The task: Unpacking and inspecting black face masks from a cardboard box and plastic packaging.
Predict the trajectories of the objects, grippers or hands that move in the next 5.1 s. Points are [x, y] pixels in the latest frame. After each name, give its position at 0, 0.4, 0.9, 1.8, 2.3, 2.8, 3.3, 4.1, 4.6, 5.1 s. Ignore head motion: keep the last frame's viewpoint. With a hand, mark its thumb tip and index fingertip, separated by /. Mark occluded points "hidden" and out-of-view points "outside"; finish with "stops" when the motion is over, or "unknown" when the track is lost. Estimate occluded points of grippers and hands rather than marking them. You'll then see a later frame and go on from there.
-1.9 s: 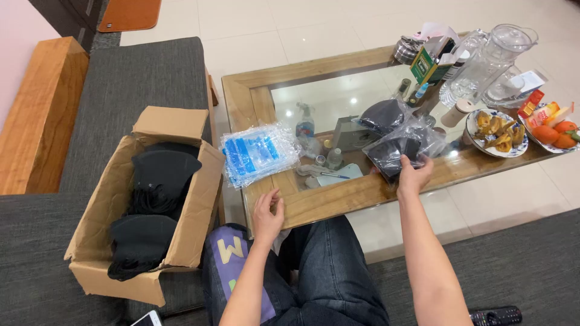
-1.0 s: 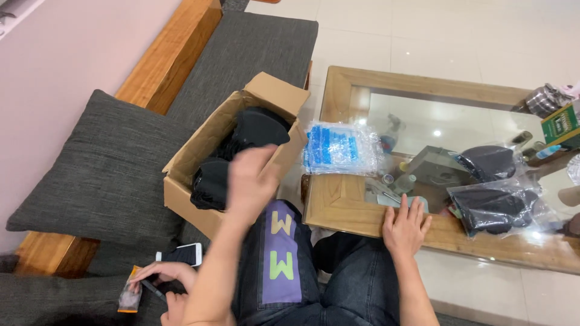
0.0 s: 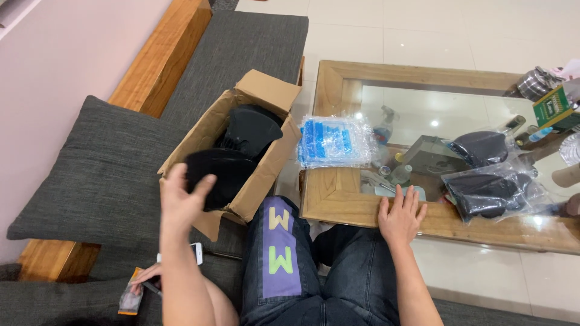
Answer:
stack of black face masks: [217, 175] [351, 202] [363, 202] [356, 209] [340, 214] [329, 216] [326, 210] [324, 213] [328, 213] [330, 217]
black face mask: hidden hidden hidden hidden hidden [355, 206] [373, 198] [378, 202] stops
left hand: [214, 176]/[203, 166] [343, 207]/[342, 195] [359, 211]/[368, 190] [359, 229]/[356, 227] [351, 229]/[338, 214] [346, 227]/[340, 219] [334, 220]/[326, 211] [332, 225]/[323, 215] [337, 224]/[327, 213] [340, 234]/[328, 217]
right hand: [385, 199]/[398, 187] [359, 222]/[371, 181] [369, 214]/[376, 188] [368, 218]/[382, 204] [362, 223]/[371, 209] [356, 227]/[356, 220] [382, 206]/[382, 206] [366, 218]/[375, 202] [358, 222]/[367, 203] [353, 232]/[367, 207]

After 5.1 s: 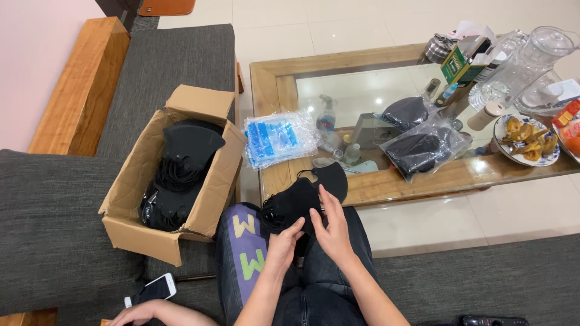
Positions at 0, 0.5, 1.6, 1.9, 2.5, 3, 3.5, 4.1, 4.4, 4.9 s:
black face mask: hidden [296, 193] [328, 180] [328, 181] [327, 180] [332, 182] [332, 182] [332, 182] [332, 182] hidden
black face mask: hidden hidden hidden hidden hidden hidden hidden [295, 195] [295, 198] [329, 182]
left hand: [305, 219]/[292, 206] [302, 215]/[285, 204] [295, 219]/[283, 209] [296, 219]/[283, 208] [298, 219]/[287, 208] [304, 223]/[295, 212] [305, 223]/[297, 210] [299, 217]/[289, 210] [300, 217]/[289, 211] [293, 218]/[281, 211]
right hand: [312, 212]/[319, 185] [303, 219]/[299, 210] [341, 188]/[346, 183] [340, 188]/[349, 178] [341, 189]/[342, 183] [326, 199]/[319, 194] [320, 204]/[316, 193] [307, 216]/[302, 211] [313, 210]/[312, 206] [342, 190]/[343, 190]

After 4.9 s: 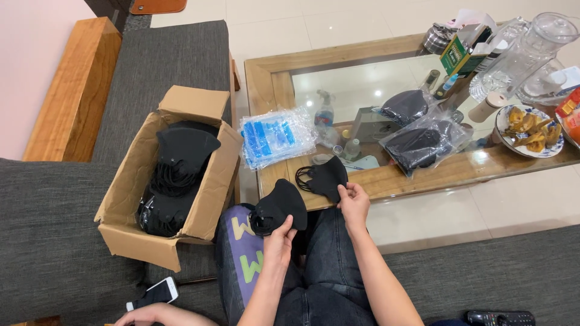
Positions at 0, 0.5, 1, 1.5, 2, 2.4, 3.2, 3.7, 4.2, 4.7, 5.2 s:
black face mask: hidden hidden hidden hidden hidden [288, 196] [327, 176] [327, 179] [327, 181] [330, 185] [330, 185]
left hand: [292, 216]/[280, 210] [294, 216]/[282, 208] [295, 220]/[282, 206] [302, 223]/[291, 209] [298, 220]/[287, 207] [294, 218]/[284, 213] [291, 220]/[279, 209] [294, 220]/[282, 209] [295, 221]/[281, 210] [302, 224]/[294, 212] [304, 226]/[293, 212]
right hand: [341, 186]/[342, 186] [339, 187]/[347, 180] [339, 189]/[339, 181] [313, 200]/[308, 189] [307, 207]/[305, 199] [300, 218]/[296, 212] [340, 186]/[342, 185] [341, 189]/[348, 178] [338, 189]/[341, 181] [308, 217]/[318, 192] [309, 222]/[313, 196]

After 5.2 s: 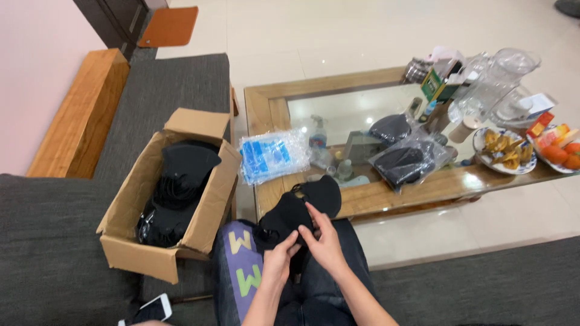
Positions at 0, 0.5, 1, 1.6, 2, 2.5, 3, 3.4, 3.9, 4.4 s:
black face mask: hidden hidden [288, 206] [311, 190] [319, 192] [318, 191] [326, 193] stops
right hand: [302, 228]/[306, 204] [304, 223]/[303, 205] [300, 228]/[299, 221] [325, 200]/[328, 198] [333, 198]/[337, 195] [330, 199]/[335, 190] [303, 220]/[309, 200] [302, 226]/[305, 205] [301, 225]/[306, 203] [301, 225]/[299, 221]

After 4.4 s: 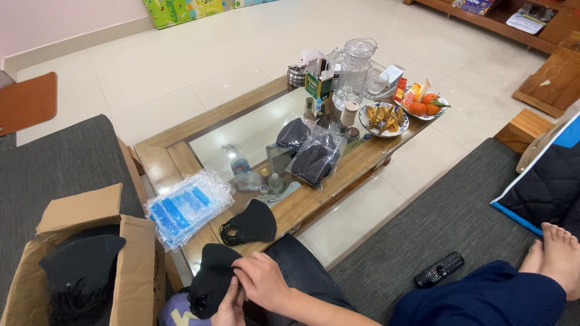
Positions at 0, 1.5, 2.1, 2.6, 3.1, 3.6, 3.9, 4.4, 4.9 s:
black face mask: [220, 259] [249, 223] [249, 221] [250, 224] [250, 224] [250, 224] [250, 224] hidden hidden
black face mask: hidden hidden hidden hidden hidden [216, 262] [213, 264] [238, 227] [238, 227]
left hand: [236, 279]/[231, 275] [232, 281]/[224, 277] [235, 279]/[227, 275] [241, 279]/[228, 271] [237, 280]/[225, 275] [236, 281]/[226, 278] [240, 282]/[225, 277] [229, 286]/[216, 282] [234, 283]/[220, 278]
right hand: [237, 270]/[235, 266] [264, 224]/[266, 215] [263, 223]/[266, 213] [237, 268]/[235, 242] [236, 271]/[232, 247] [235, 271]/[232, 267] [238, 263]/[239, 259] [260, 227]/[264, 223] [262, 226]/[266, 217]

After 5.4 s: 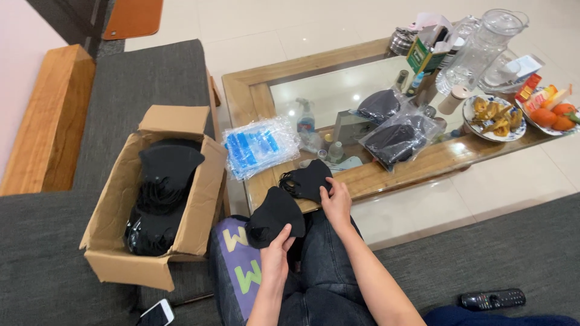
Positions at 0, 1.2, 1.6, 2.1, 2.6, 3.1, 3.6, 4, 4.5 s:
black face mask: hidden hidden hidden [283, 199] [277, 201] [296, 186] [309, 181] stops
right hand: [322, 187]/[326, 178] [305, 205]/[299, 195] [299, 212]/[297, 206] [296, 214]/[290, 204] [294, 221]/[288, 213] [313, 194]/[316, 193] [325, 185]/[328, 182] [323, 188]/[326, 181] [316, 194]/[310, 193]

